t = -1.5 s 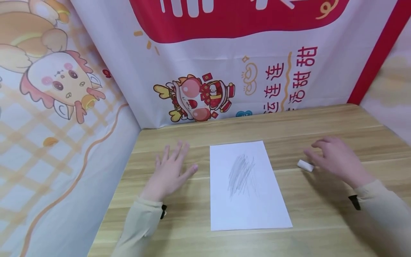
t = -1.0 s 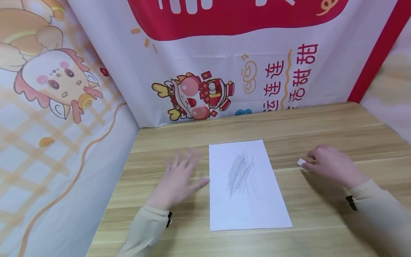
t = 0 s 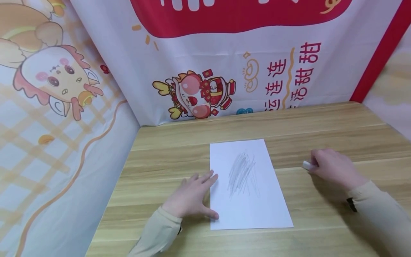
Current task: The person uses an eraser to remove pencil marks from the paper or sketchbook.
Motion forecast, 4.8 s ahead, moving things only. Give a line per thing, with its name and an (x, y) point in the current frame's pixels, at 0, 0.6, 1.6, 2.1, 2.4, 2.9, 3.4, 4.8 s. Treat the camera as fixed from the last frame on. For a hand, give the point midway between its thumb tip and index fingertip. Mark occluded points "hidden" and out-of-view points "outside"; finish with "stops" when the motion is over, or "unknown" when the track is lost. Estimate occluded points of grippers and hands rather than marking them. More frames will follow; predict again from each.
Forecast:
small white eraser: (308, 166) (312, 158) (289, 157) (268, 160) (261, 160) stops
left hand: (215, 194) (216, 193) (216, 192) (216, 192) (216, 192) (222, 176) (224, 176) unknown
right hand: (307, 168) (307, 162) (287, 159) (267, 160) (261, 161) (260, 161) (260, 160) (263, 162)

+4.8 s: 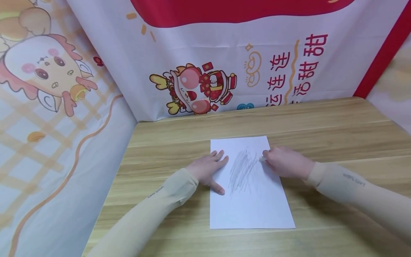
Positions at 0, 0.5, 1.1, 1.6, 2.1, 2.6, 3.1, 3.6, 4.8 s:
small white eraser: (263, 159) (262, 162) (264, 162) (265, 162) (260, 158) (260, 154) (258, 158) (255, 156) (251, 148)
white paper sheet with pencil scribbles: hidden hidden (248, 181) (248, 181) (249, 181) (249, 181) (252, 189) stops
right hand: (265, 161) (262, 164) (259, 163) (260, 163) (256, 158) (256, 155) (254, 159) (252, 158) (247, 148)

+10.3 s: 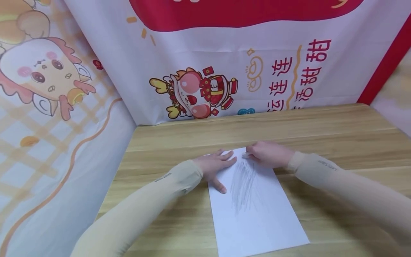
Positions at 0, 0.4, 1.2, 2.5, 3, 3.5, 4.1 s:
small white eraser: (246, 156) (249, 156) (245, 155) (245, 155) (247, 156) (249, 157) (255, 158)
right hand: (246, 157) (248, 158) (245, 157) (243, 157) (246, 159) (248, 160) (254, 160)

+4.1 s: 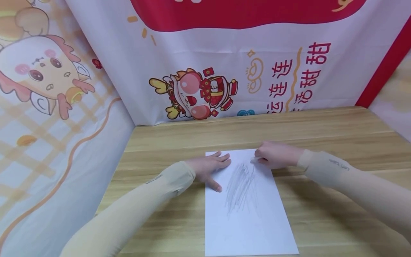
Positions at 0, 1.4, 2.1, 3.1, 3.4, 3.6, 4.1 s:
small white eraser: (255, 159) (244, 158) (252, 162) (250, 162) (251, 161) (250, 161) (251, 164)
right hand: (254, 162) (245, 160) (249, 164) stops

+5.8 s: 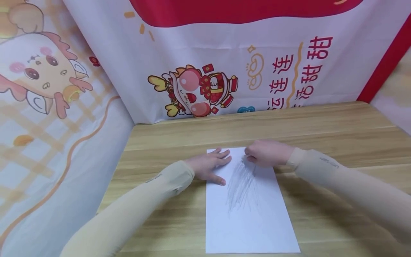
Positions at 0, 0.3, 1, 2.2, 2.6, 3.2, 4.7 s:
small white eraser: (245, 158) (253, 164) (255, 161) (249, 154) (253, 161) (248, 157) (254, 166)
right hand: (244, 160) (250, 164) (252, 161) (251, 157) (250, 161) (247, 157) (252, 166)

